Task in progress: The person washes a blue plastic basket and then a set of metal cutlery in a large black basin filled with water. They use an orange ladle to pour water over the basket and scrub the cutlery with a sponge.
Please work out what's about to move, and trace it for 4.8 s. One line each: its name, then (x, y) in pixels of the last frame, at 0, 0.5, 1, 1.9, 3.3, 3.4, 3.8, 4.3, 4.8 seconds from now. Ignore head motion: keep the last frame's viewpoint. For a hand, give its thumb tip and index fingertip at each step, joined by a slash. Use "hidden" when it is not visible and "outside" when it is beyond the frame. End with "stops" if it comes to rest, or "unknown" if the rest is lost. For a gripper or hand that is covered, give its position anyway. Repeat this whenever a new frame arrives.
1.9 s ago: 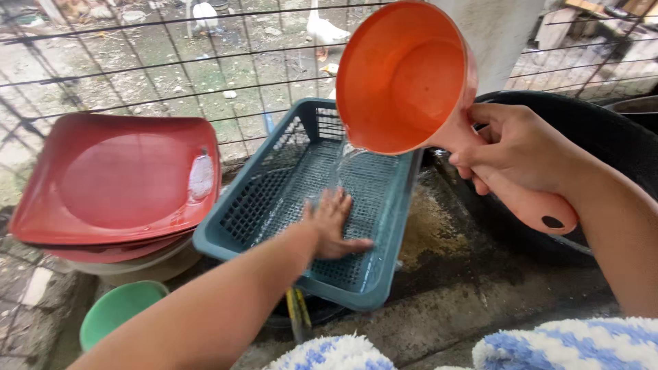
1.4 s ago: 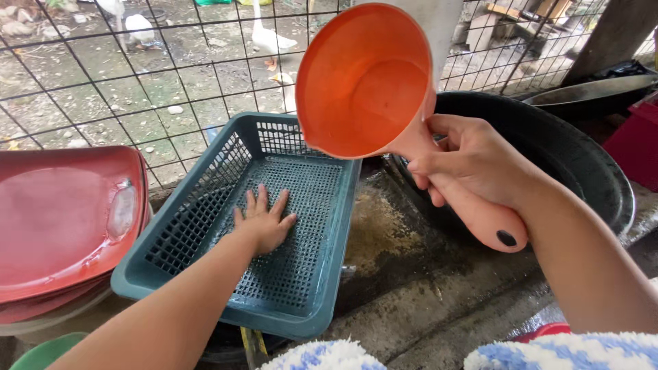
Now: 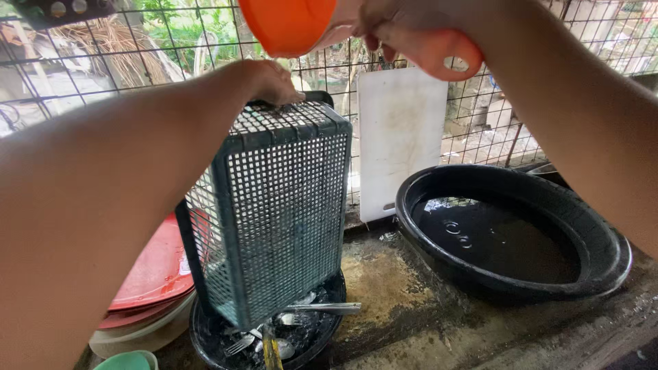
blue plastic basket: (272, 211) (258, 200) (228, 165) (323, 213) outside outside outside outside outside
orange plastic water ladle: (306, 23) (339, 72) (402, 112) outside hidden hidden hidden hidden hidden
left hand: (296, 102)/(295, 86) (265, 91)/(263, 84) (195, 77)/(193, 71) (270, 93)/(228, 102) outside outside outside outside outside
right hand: (370, 41)/(376, 29) (371, 112)/(365, 87) (412, 163)/(415, 142) outside unknown

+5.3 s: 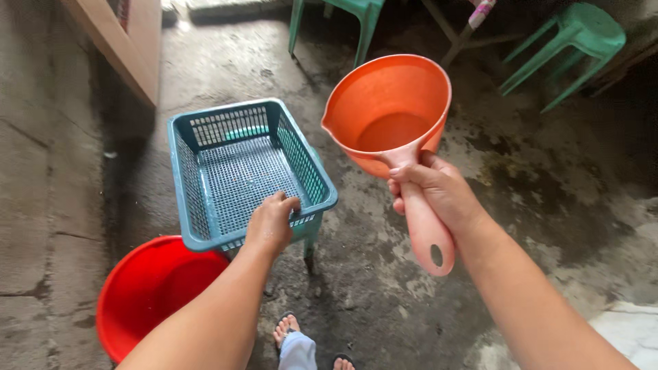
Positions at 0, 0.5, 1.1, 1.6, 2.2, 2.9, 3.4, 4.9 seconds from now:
blue plastic basket: (247, 173) (258, 211) (258, 211) (258, 211) hidden hidden hidden hidden
orange plastic water ladle: (391, 118) (370, 103) (54, 128) hidden hidden outside outside outside
left hand: (285, 220)/(297, 211) (267, 102)/(276, 108) unknown
right hand: (398, 171)/(396, 162) (378, 161)/(377, 150) (98, 280)/(98, 233) unknown

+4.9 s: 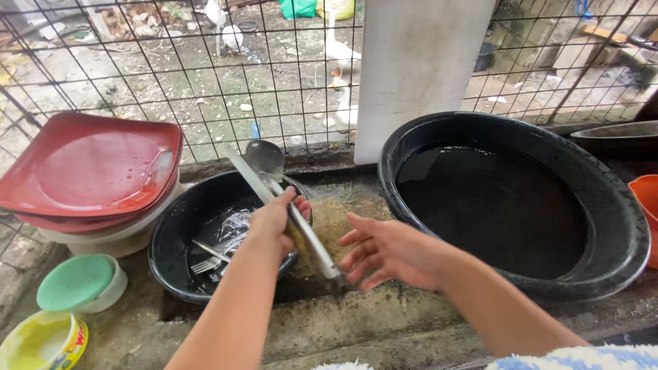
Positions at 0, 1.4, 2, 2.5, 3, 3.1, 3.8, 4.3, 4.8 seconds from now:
yellow-handled knife: (280, 211) (469, 211) (447, 197) stops
long metal ladle: (290, 203) (487, 229) (493, 233) (498, 237) stops
bunch of metal spoons and forks: (213, 257) (213, 257) (213, 257) (213, 257) (246, 239) (239, 242) (222, 245) (244, 227) (246, 185)
left hand: (291, 188)/(298, 196) (450, 198)/(448, 206) (450, 190)/(430, 198) (334, 180)/(332, 194) (226, 261)/(217, 253) (218, 267)/(207, 255) (206, 258)/(204, 254) (190, 243)/(186, 247) (204, 208)/(252, 215)
right hand: (353, 218)/(345, 248) (497, 236)/(506, 239) (464, 189)/(467, 191) (340, 186)/(345, 186) (267, 222)/(269, 206) (268, 222)/(273, 202) (236, 267)/(245, 230) (238, 229)/(245, 237) (246, 172)/(242, 169)

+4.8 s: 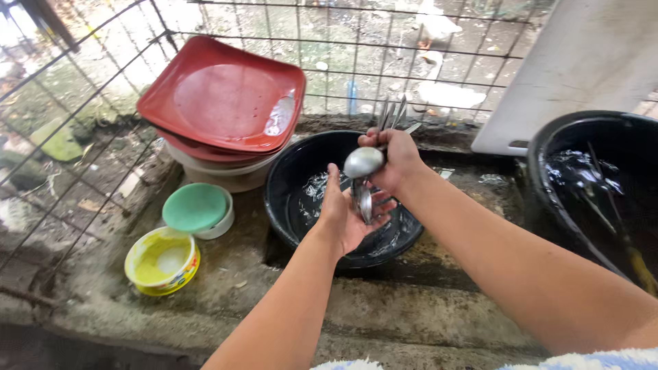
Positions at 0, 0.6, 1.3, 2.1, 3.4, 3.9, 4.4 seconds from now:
bunch of metal spoons and forks: (375, 152) (601, 89) (613, 229) (571, 230) (568, 222) (601, 222) (554, 220)
left hand: (332, 167)/(377, 185) (484, 123)/(467, 166) (617, 218)/(593, 229) (607, 242)/(582, 242) (613, 199)/(629, 216) outside (613, 174)/(616, 202)
right hand: (376, 137)/(374, 133) (620, 76)/(607, 69) outside (652, 225)/outside outside/(643, 216) outside outside

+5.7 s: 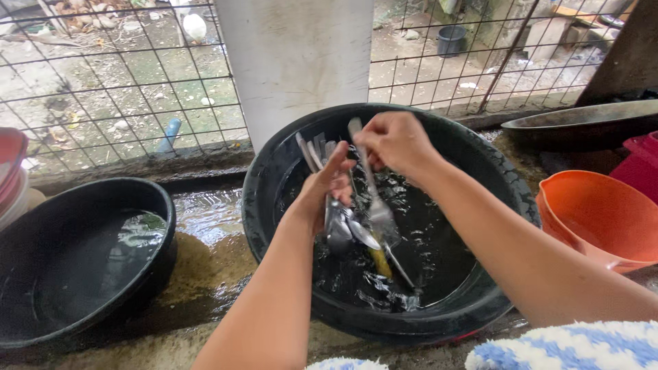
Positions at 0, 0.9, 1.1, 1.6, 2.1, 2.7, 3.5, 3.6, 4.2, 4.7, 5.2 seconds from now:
bunch of metal spoons and forks: (334, 200) (417, 242) (413, 230) (415, 178) (386, 168) (388, 160) (379, 160) (381, 159) (381, 203) (398, 191) (389, 182)
left hand: (340, 152)/(350, 170) (411, 220)/(405, 223) (419, 205)/(417, 205) (432, 161)/(438, 170) (385, 161)/(382, 148) (390, 155)/(388, 145) (397, 161)/(393, 156) (401, 162)/(399, 158) (398, 200)/(386, 205) (393, 180)/(402, 189) (396, 171)/(404, 183)
right hand: (360, 135)/(362, 143) (425, 255)/(440, 255) (422, 239)/(420, 236) (427, 185)/(423, 205) (457, 175)/(423, 209) (425, 197)/(421, 194) (427, 190)/(418, 196) (410, 188)/(412, 195) (418, 248)/(420, 242) (404, 201)/(403, 212) (405, 196)/(408, 220)

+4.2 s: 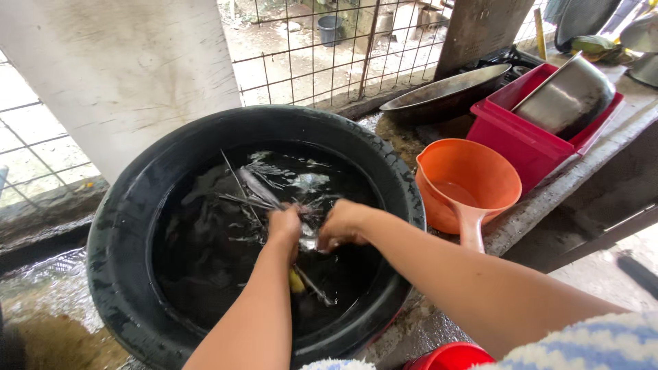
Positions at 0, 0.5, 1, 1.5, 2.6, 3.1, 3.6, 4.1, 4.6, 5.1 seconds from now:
bunch of metal spoons and forks: (278, 211) (289, 196) (276, 190) (215, 210) (237, 222) (236, 222) (244, 226) (257, 219) (297, 205) (313, 218)
left hand: (295, 203)/(285, 210) (283, 185)/(294, 192) (282, 175)/(293, 186) (194, 200)/(206, 203) (217, 211)/(220, 214) (221, 210)/(223, 209) (233, 213)/(230, 206) (278, 202)/(274, 214) (304, 190)/(304, 201) (322, 208)/(314, 215)
right hand: (322, 247)/(324, 240) (296, 205)/(298, 217) (294, 201)/(303, 224) (343, 166)/(333, 157) (291, 199)/(299, 221) (309, 190)/(312, 216) (311, 190)/(304, 202) (284, 202)/(274, 197) (313, 195)/(316, 206) (332, 211)/(330, 214)

